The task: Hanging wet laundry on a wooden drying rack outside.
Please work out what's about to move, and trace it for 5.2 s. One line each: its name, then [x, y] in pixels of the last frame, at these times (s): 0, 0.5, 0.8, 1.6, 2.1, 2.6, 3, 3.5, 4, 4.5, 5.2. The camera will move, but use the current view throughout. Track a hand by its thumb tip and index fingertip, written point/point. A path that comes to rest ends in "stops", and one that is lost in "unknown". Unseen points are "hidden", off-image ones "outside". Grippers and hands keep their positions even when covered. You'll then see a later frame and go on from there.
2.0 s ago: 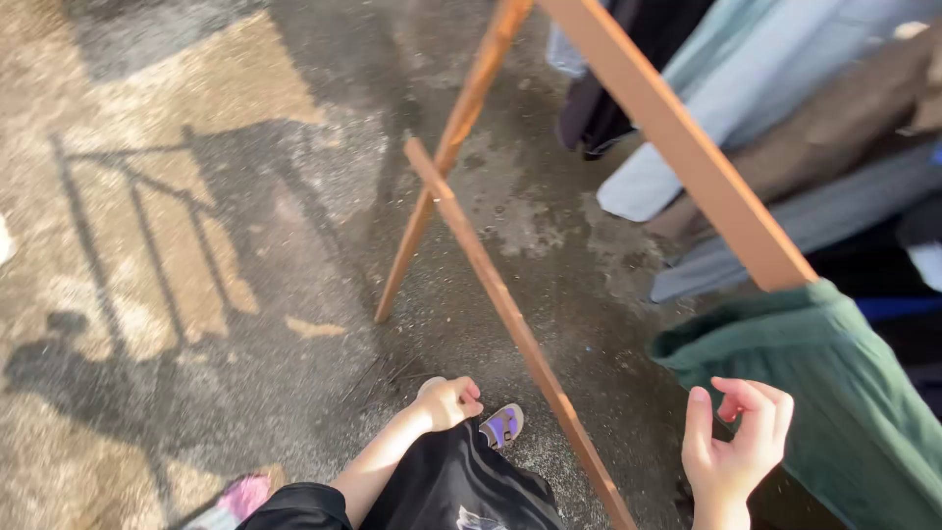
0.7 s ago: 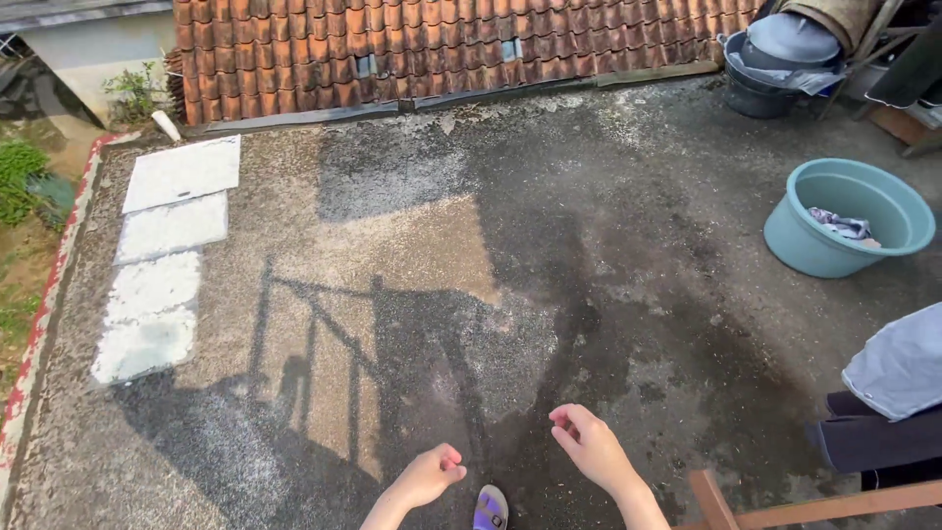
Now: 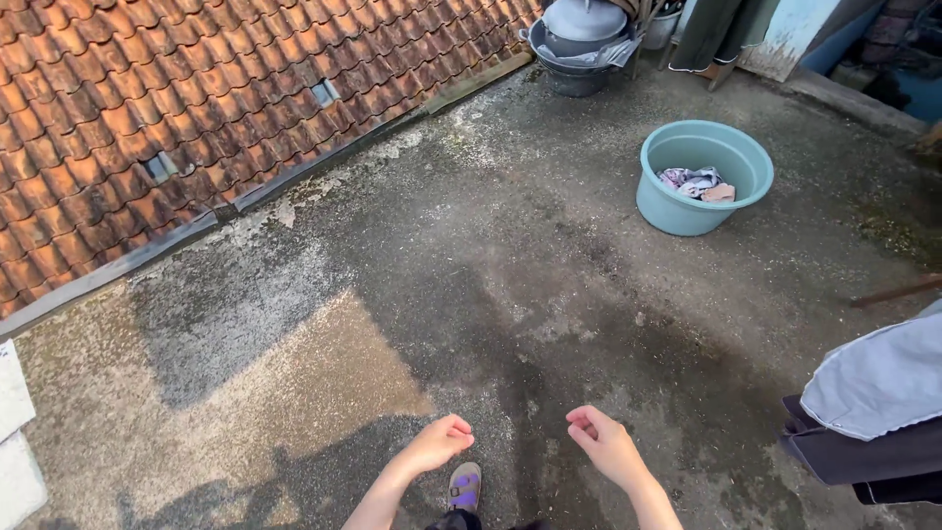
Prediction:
blue briefs with turquoise waistband: hidden hidden [652, 219] [652, 219] [652, 219] [669, 203] [658, 191] [657, 193] [688, 181] [748, 99] [839, 120]
left hand: [473, 437]/[471, 430] [535, 268]/[532, 267] [586, 213]/[582, 214] [654, 164]/[651, 168] [660, 160]/[660, 165] [676, 135]/[678, 138] [668, 151]/[668, 157] [668, 163]/[649, 163] [694, 117]/[697, 121] [781, 58]/[787, 55] [901, 7]/[898, 2]
right hand: [573, 430]/[571, 423] [638, 278]/[638, 272] [675, 217]/[675, 215] [697, 167]/[697, 169] [658, 186]/[660, 189] [665, 175]/[672, 180] [687, 166]/[687, 166] [705, 144]/[699, 138] [723, 178]/[731, 182] [765, 90]/[800, 75] [853, 163]/[857, 165]

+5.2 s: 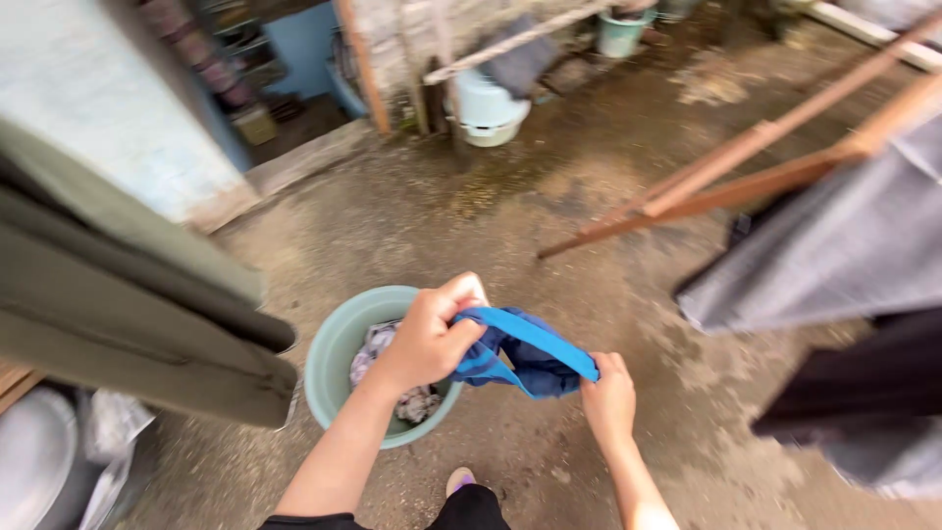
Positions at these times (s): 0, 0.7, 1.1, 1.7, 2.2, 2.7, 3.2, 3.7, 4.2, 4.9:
blue briefs with turquoise waistband: [525, 353] [834, 529] outside outside outside outside outside outside outside outside
left hand: [480, 324]/[469, 322] [708, 387]/[717, 392] outside/[930, 512] outside outside outside outside outside outside outside
right hand: [588, 364]/[587, 356] outside outside outside outside unknown

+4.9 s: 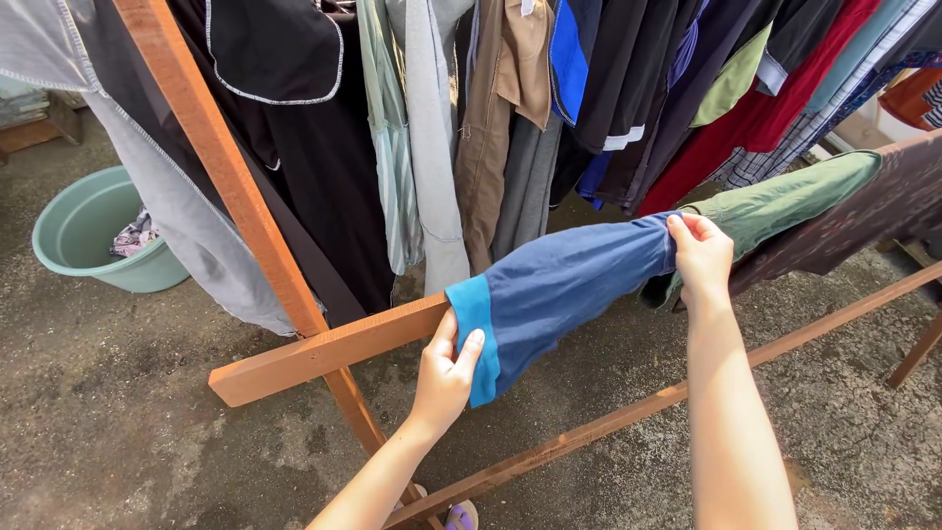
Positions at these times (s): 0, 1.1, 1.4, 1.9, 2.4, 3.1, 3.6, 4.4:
blue briefs with turquoise waistband: [567, 287] [574, 332] stops
cream floral underwear: hidden hidden hidden hidden [214, 347] [214, 347] [223, 326] [190, 339]
left hand: [478, 332]/[470, 292] [199, 523]/[208, 501] outside outside/[4, 477] [36, 369]/[50, 367] [110, 306]/[117, 308] [118, 267]/[122, 270] [103, 281]/[103, 274]
right hand: [672, 217]/[670, 215] [111, 480]/[106, 458] [73, 511]/[74, 495] [78, 381]/[86, 375] [114, 315]/[122, 314] [156, 283]/[164, 285] [150, 289]/[161, 289] [102, 271]/[105, 266]

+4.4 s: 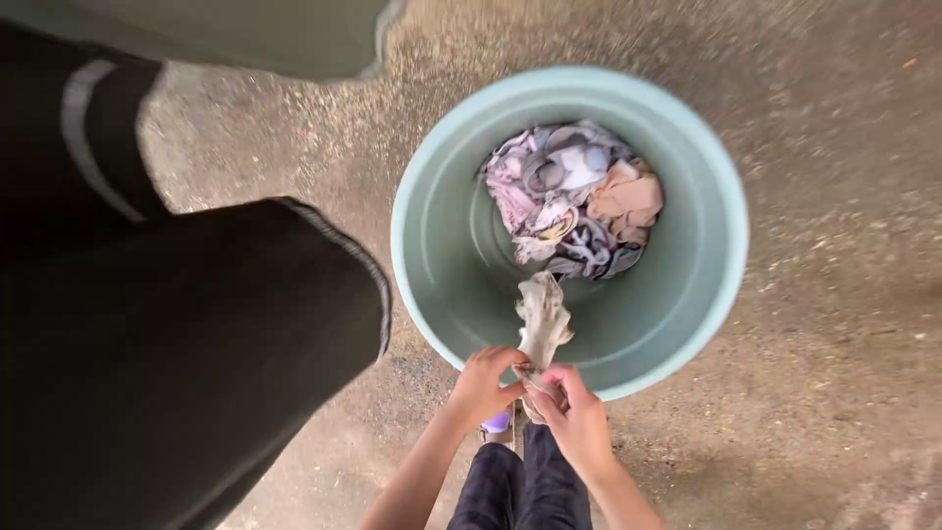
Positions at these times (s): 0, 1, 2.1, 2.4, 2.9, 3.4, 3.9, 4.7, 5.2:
cream floral underwear: [540, 327] [701, 391] outside outside outside outside outside outside outside
left hand: [521, 392]/[528, 368] [457, 477]/[468, 461] [642, 514]/[630, 476] outside outside outside outside outside outside
right hand: [535, 393]/[543, 378] outside outside outside outside outside outside outside outside

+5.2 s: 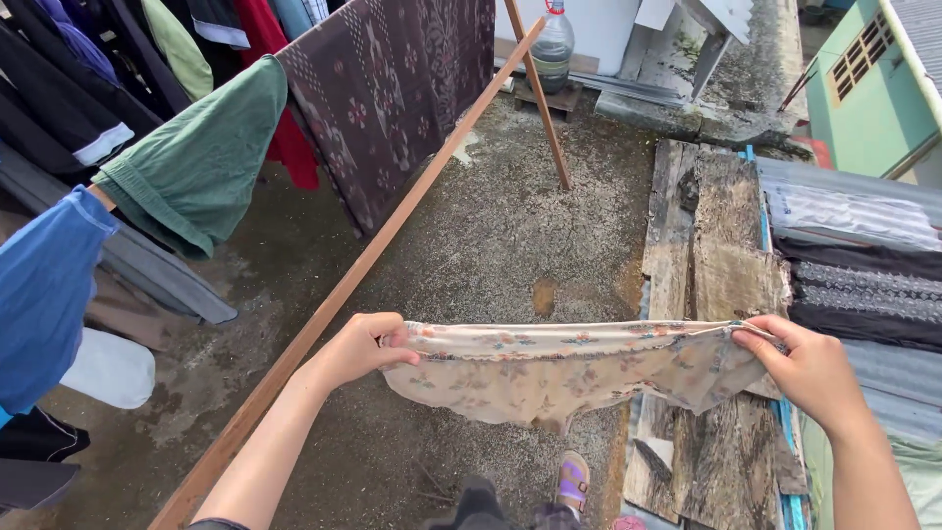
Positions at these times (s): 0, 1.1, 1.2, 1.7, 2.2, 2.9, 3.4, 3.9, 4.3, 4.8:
cream floral underwear: [567, 370] [542, 107] [536, 87] [506, 46] outside [502, 54] [500, 39] [477, 54] [474, 47] [475, 44]
left hand: [418, 365]/[379, 352] [441, 96]/[434, 94] [437, 77]/[436, 68] [424, 34]/[424, 33] [447, 8]/[445, 5] [465, 90]/[461, 86] [476, 62]/[477, 58] [449, 75]/[447, 69] [456, 79]/[468, 97] [459, 75]/[464, 86]
right hand: [739, 338]/[745, 326] [635, 80]/[635, 80] [628, 71]/[628, 71] [581, 20]/[580, 21] [566, 8]/[568, 4] [522, 91]/[523, 89] [521, 68]/[522, 65] [505, 87]/[500, 83] [490, 26]/[494, 17] [489, 11]/[491, 15]

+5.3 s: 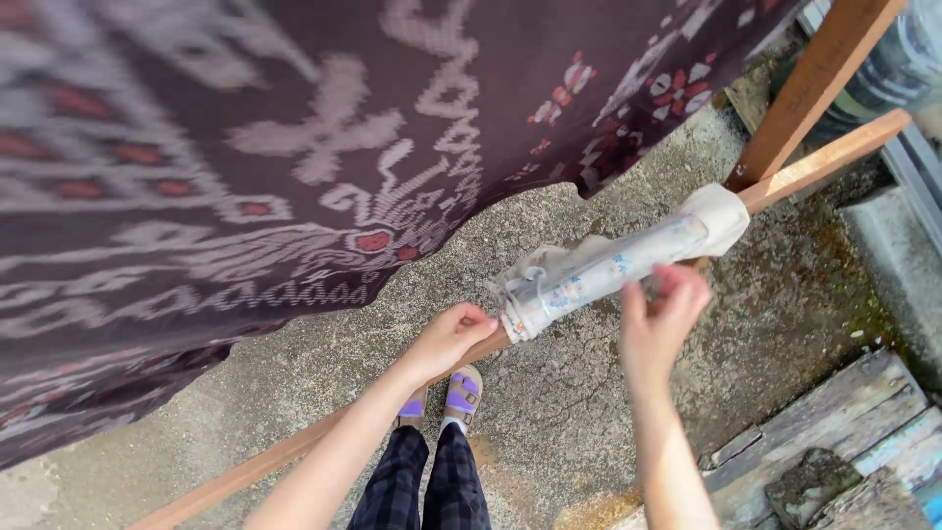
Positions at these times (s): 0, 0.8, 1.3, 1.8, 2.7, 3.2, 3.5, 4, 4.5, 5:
left hand: [492, 326]/[487, 329] outside outside outside outside outside outside outside outside outside
right hand: [630, 283]/[658, 270] outside outside outside outside outside outside outside outside outside

